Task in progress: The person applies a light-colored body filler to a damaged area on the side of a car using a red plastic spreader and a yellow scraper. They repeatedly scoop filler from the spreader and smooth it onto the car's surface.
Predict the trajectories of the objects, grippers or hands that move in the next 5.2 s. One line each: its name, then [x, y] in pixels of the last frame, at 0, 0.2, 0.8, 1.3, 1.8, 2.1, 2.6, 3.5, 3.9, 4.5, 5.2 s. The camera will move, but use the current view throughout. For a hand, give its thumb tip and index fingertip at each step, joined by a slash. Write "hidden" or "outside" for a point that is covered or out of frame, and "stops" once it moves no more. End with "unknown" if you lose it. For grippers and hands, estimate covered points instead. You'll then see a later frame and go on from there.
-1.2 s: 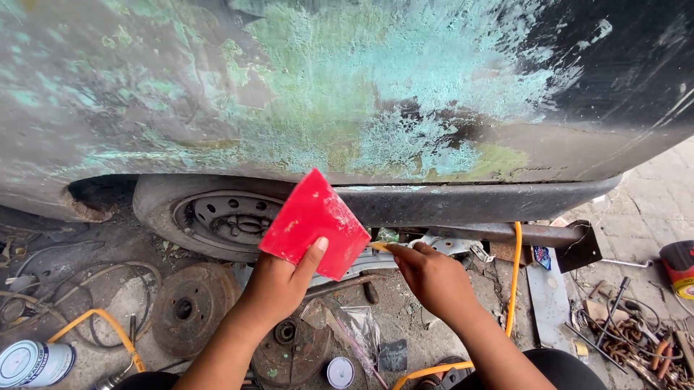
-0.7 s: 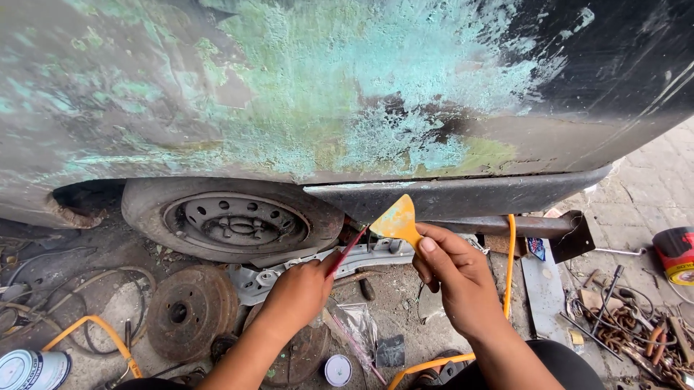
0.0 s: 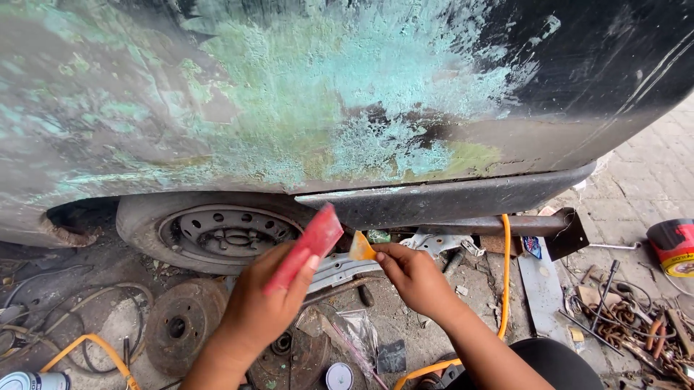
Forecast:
red plastic spreader board: [307, 247] [347, 262] [355, 276] [344, 273] [270, 231] [275, 239] [296, 250] [315, 253] [314, 276] [337, 271] [349, 267]
yellow plastic scraper: [363, 249] [371, 241] [417, 230] [408, 242] [392, 236] [379, 242] [370, 251] [354, 249] [369, 242] [372, 244] [375, 244]
left hand: [313, 263]/[311, 268] [335, 286]/[340, 246] [345, 296]/[380, 282] [297, 305]/[337, 239] [288, 250]/[290, 228] [303, 262]/[303, 236] [322, 273]/[321, 248] [329, 267]/[333, 258] [329, 276]/[321, 238] [341, 284]/[320, 306] [323, 290]/[340, 239]
right hand: [378, 258]/[370, 253] [389, 251]/[373, 243] [401, 270]/[413, 266] [386, 275]/[409, 273] [397, 257]/[389, 274] [391, 254]/[392, 266] [380, 262]/[378, 273] [377, 275]/[362, 247] [378, 257]/[372, 245] [387, 269]/[380, 238] [390, 259]/[371, 246]

